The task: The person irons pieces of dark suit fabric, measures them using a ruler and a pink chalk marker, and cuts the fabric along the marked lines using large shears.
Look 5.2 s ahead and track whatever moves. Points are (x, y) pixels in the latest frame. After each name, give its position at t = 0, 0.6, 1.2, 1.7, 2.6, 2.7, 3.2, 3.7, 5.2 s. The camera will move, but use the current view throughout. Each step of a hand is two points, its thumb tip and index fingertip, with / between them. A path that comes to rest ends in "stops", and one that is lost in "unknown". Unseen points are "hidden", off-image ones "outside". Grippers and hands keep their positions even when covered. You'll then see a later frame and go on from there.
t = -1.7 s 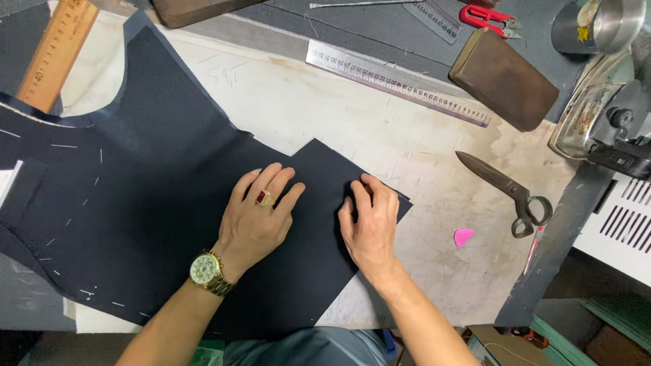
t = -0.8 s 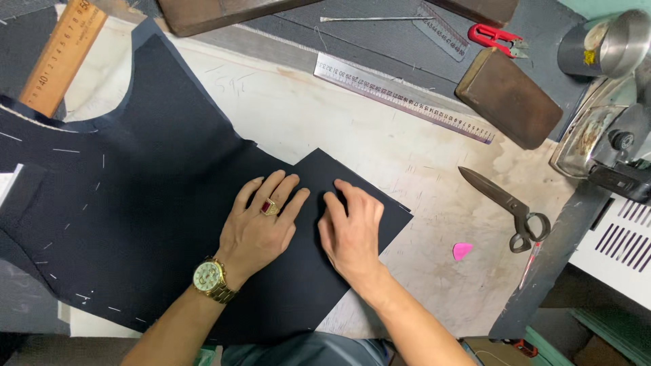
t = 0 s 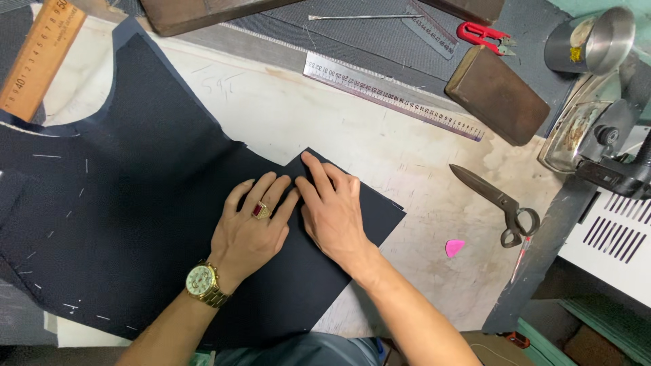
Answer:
dark suit jacket front panel: (148, 213) (148, 213) (148, 213) (158, 219) (169, 274) (169, 274) (151, 220) (155, 200) (175, 266)
left hand: (286, 210)/(298, 191) (301, 260)/(313, 235) (235, 343)/(197, 342) (225, 338)/(233, 346) (208, 347)/(190, 345) (184, 355)/(154, 362) (178, 333)/(189, 337) (188, 321)/(190, 321) outside
right hand: (312, 194)/(298, 180) (305, 295)/(305, 287) (363, 340)/(363, 331) (375, 325)/(373, 321) (339, 293)/(345, 278) (323, 303)/(331, 285) (280, 318)/(280, 305) (310, 271)/(318, 245) (375, 328)/(367, 330)

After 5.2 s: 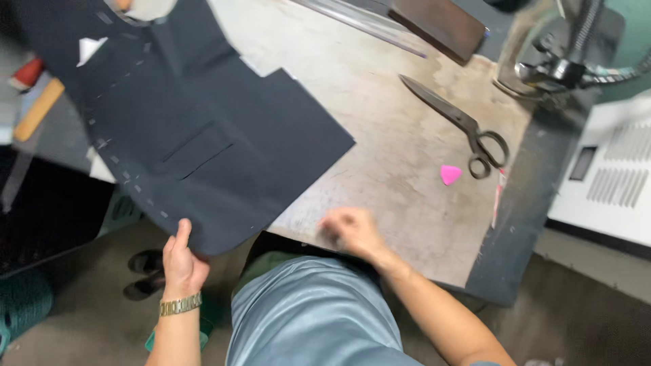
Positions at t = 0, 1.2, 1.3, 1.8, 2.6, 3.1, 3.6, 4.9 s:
dark suit jacket front panel: (178, 112) (284, 58) (260, 34) (215, 15) (222, 59) (265, 124) stops
large tailor's shears: (461, 120) (461, 120) (461, 120) (461, 120) (461, 120) (467, 124) (392, 166) (369, 164)
left hand: (185, 214)/(189, 224) outside outside (271, 171)/(275, 147) (162, 97)/(152, 80) (228, 155)/(227, 145) (305, 163)/(278, 155) (307, 162)/(274, 154)
right hand: (328, 213)/(321, 218) (218, 234)/(231, 222) (174, 218)/(173, 199) (326, 159)/(340, 160) (449, 158)/(449, 146) (485, 166)/(484, 148) (408, 195)/(403, 183) (382, 188)/(396, 185)

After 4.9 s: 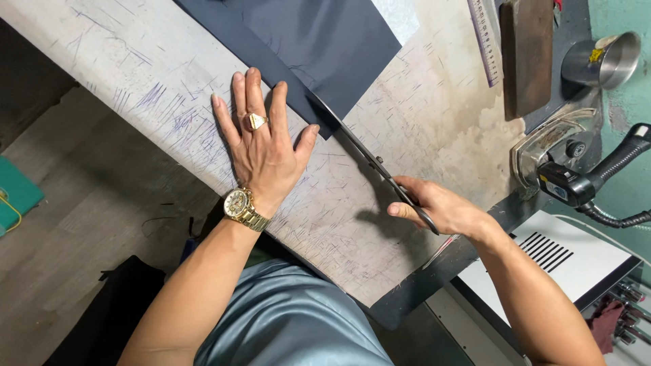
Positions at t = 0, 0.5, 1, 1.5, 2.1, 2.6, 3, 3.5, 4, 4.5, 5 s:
large tailor's shears: (375, 165) (370, 156) (360, 148) (345, 131) (325, 112) (316, 100) (390, 153) (412, 179) (422, 266) (418, 265) (418, 259)
left hand: (315, 122)/(282, 85) (313, 121)/(279, 83) (312, 123)/(278, 83) (312, 122)/(276, 81) (312, 123)/(268, 79) (306, 120)/(264, 79) (287, 118)/(279, 83) (295, 132)/(301, 130) (394, 156)/(424, 132) (344, 210)/(349, 207) (335, 324)/(351, 314)
right hand: (388, 209)/(393, 207) (384, 204)/(390, 198) (371, 198)/(379, 192) (354, 182)/(366, 172) (331, 168)/(346, 156) (320, 161)/(336, 150) (384, 196)/(382, 200) (383, 206)/(392, 211) (387, 268)/(397, 274) (384, 280)/(408, 280) (396, 296)/(414, 285)

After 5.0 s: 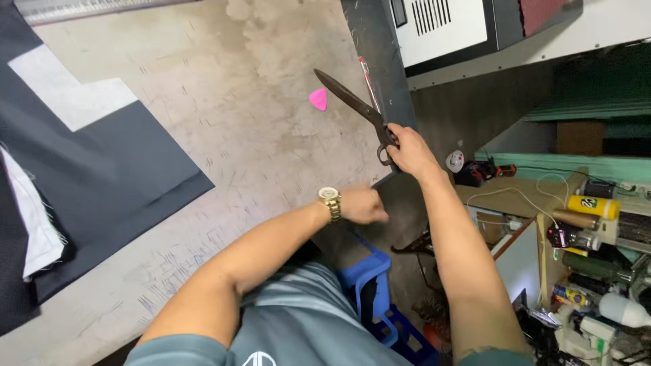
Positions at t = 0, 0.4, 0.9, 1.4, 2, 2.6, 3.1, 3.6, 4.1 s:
dark suit jacket front panel: (51, 183) (51, 183) outside outside outside (41, 188) (79, 184) (39, 199) (62, 194)
left hand: (380, 215)/(379, 199) (252, 196)/(255, 196) outside outside outside (107, 334)/(119, 335) (151, 291)/(157, 290) (39, 266)/(22, 245) (244, 158)/(224, 139)
right hand: (389, 149)/(390, 126) (319, 181)/(330, 156) (305, 152)/(304, 148) (190, 173)/(196, 165) (191, 186)/(198, 166) (266, 183)/(272, 168) (271, 241)/(271, 245) (295, 182)/(319, 174) (260, 166)/(263, 153)

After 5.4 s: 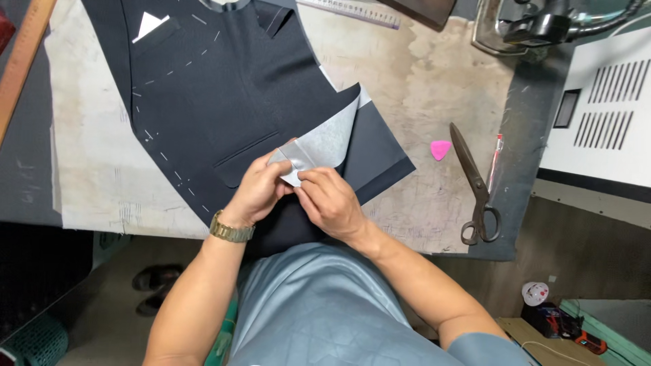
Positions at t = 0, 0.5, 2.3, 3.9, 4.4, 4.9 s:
dark suit jacket front panel: (229, 107) (231, 102) (169, 80) (205, 111) stops
red and clear pen: (495, 163) (495, 163) (495, 163) (384, 182) (416, 201) (398, 209)
long clear plastic ruler: (344, 9) (344, 9) hidden hidden (241, 245) (241, 261)
left hand: (292, 161)/(302, 146) (290, 162)/(304, 144) outside unknown
right hand: (294, 188)/(298, 185) (303, 167)/(308, 156) (414, 149)/(402, 144) (370, 191)/(371, 193) (373, 195)/(375, 189) (283, 174)/(289, 159)

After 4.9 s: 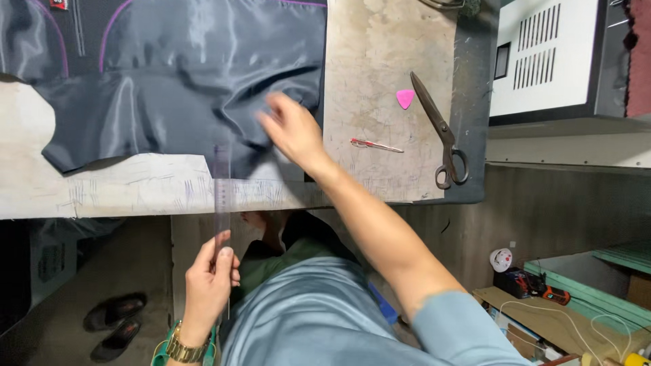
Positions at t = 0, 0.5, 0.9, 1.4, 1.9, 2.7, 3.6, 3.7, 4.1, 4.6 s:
dark suit jacket front panel: (163, 76) (162, 93) (162, 93) (185, 108) (251, 135) stops
red and clear pen: (376, 145) (373, 141) (408, 108) (348, 125) (354, 155) (350, 155) (305, 168) (300, 160) (303, 162) (303, 165)
long clear plastic ruler: (223, 224) (269, 193) (293, 195) (300, 196) (313, 157) (319, 155) (316, 149) stops
left hand: (228, 250)/(232, 233) (261, 210)/(269, 199) (290, 208)/(293, 194) (303, 228)/(291, 208) (321, 189)/(319, 158) (323, 186)/(323, 157) (309, 175)/(307, 171) (308, 173)/(308, 168) (313, 170)/(318, 168) (313, 172)/(318, 170)
right hand: (259, 122)/(263, 111) (379, 150)/(380, 146) (390, 104)/(394, 108) (325, 138)/(325, 129) (334, 166)/(335, 158) (337, 169)/(341, 169) (333, 167)/(339, 159) (334, 170)/(339, 164) stops

